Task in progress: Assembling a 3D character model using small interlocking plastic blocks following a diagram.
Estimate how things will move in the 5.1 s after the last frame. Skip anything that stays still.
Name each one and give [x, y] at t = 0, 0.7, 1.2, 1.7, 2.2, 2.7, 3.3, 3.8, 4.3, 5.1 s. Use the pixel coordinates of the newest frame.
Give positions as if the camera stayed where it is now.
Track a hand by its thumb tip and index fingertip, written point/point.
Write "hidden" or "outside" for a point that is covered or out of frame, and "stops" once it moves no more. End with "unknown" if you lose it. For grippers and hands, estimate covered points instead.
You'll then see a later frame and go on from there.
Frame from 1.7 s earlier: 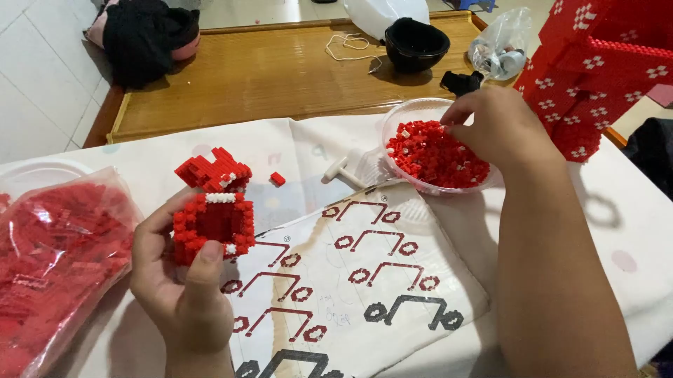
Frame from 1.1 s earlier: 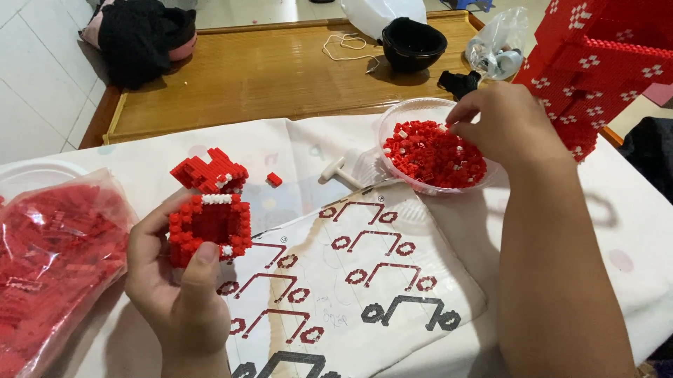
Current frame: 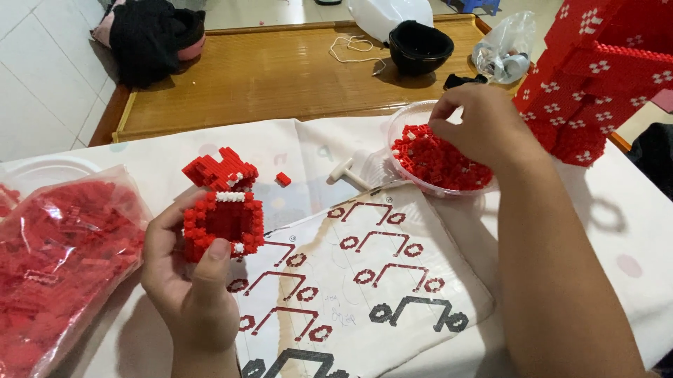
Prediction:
hollow red and white block assembly: [224, 224] [256, 222] [255, 220] [270, 222] [270, 223] [293, 239] [253, 231] [244, 236] [250, 238] [253, 237]
small red block: hidden [447, 100] [464, 90] [433, 116] [395, 148] [347, 188] [317, 217] [309, 228] stops
left hand: [219, 244]/[198, 198] [241, 229]/[238, 200] [244, 228]/[236, 198] [264, 229]/[254, 199] [266, 229]/[254, 200] [282, 252]/[272, 194] [225, 230]/[241, 189] [218, 240]/[234, 191] [225, 242]/[237, 192] [232, 241]/[241, 190]
right hand: [438, 120]/[431, 122] [452, 96]/[442, 100] [469, 89]/[456, 92] [466, 131]/[456, 123] [445, 136]/[443, 136] [350, 191]/[361, 192] [326, 234]/[315, 205] [320, 233]/[311, 214] [322, 231]/[311, 215] [319, 228]/[315, 222]

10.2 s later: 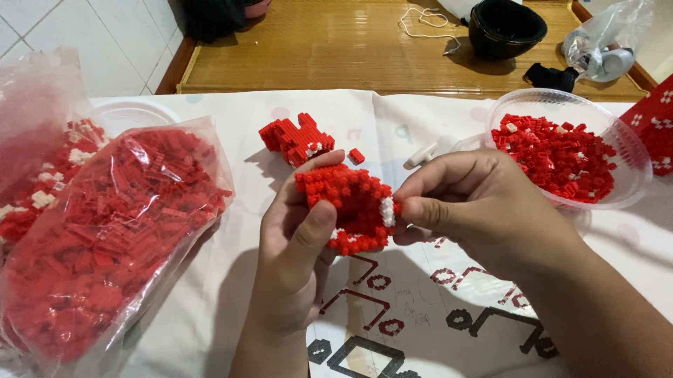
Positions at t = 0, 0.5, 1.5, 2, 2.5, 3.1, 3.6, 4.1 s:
hollow red and white block assembly: [347, 208] [346, 210] [353, 211] [353, 213] [354, 213] [354, 213] [347, 214] [353, 227]
small red block: [397, 208] [398, 210] [403, 203] [405, 205] [405, 205] [406, 203] [404, 199] [419, 233]
left hand: [330, 203]/[337, 158] [319, 205]/[337, 157] [316, 205]/[343, 175] [326, 217]/[342, 173] [332, 217]/[344, 174] [331, 216]/[343, 174] [344, 235]/[326, 169] [363, 282]/[327, 180]
right hand: [406, 212]/[402, 201] [414, 212]/[400, 198] [414, 203]/[406, 201] [415, 205]/[413, 204] [414, 204]/[412, 204] [413, 205]/[414, 203] [406, 217]/[405, 203] [410, 255]/[419, 231]

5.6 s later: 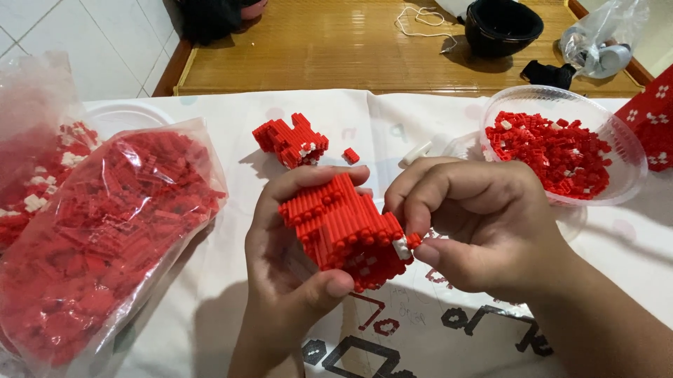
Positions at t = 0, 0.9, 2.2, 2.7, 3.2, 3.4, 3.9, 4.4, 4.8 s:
hollow red and white block assembly: [345, 230] [346, 230] [353, 223] [351, 221] [349, 221] [349, 220] [351, 221] [347, 217] [361, 196]
small red block: [413, 240] [416, 242] [403, 210] [406, 196] [406, 193] [406, 193] [408, 196] [378, 173] hidden
left hand: [345, 281]/[329, 176] [347, 290]/[331, 177] [304, 237]/[343, 179] [348, 258]/[327, 182] [378, 280]/[311, 188] [377, 279]/[312, 187] [376, 280]/[313, 185] [293, 188]/[359, 172] [329, 204]/[337, 168]
right hand: [412, 248]/[415, 238] [409, 253]/[418, 240] [410, 224]/[406, 214] [411, 210]/[410, 200] [413, 207]/[411, 196] [410, 209]/[410, 196] [414, 210]/[410, 194] [403, 208]/[390, 195] [365, 231]/[353, 185]

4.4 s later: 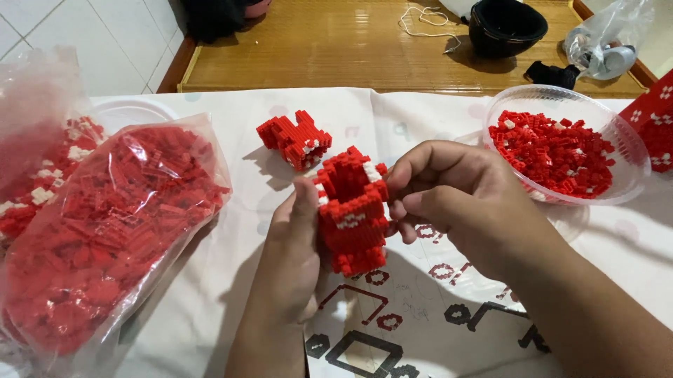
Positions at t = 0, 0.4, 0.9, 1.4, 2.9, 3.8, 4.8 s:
hollow red and white block assembly: [351, 212] [366, 191] [378, 143] [367, 151] [372, 191] stops
hollow red and white block assembly: [294, 139] [294, 139] [285, 159] [285, 169] [302, 212] stops
left hand: [299, 181]/[363, 168] [334, 197]/[342, 163] [305, 194]/[252, 141] [296, 174]/[253, 140] [247, 200]/[291, 171] [250, 192]/[289, 173] [244, 193]/[288, 176]
right hand: [406, 203]/[394, 191] [369, 225]/[357, 181] [392, 147]/[379, 124] [377, 164]/[369, 133] [400, 225]/[373, 152] [382, 239]/[371, 162] [382, 238]/[372, 162]

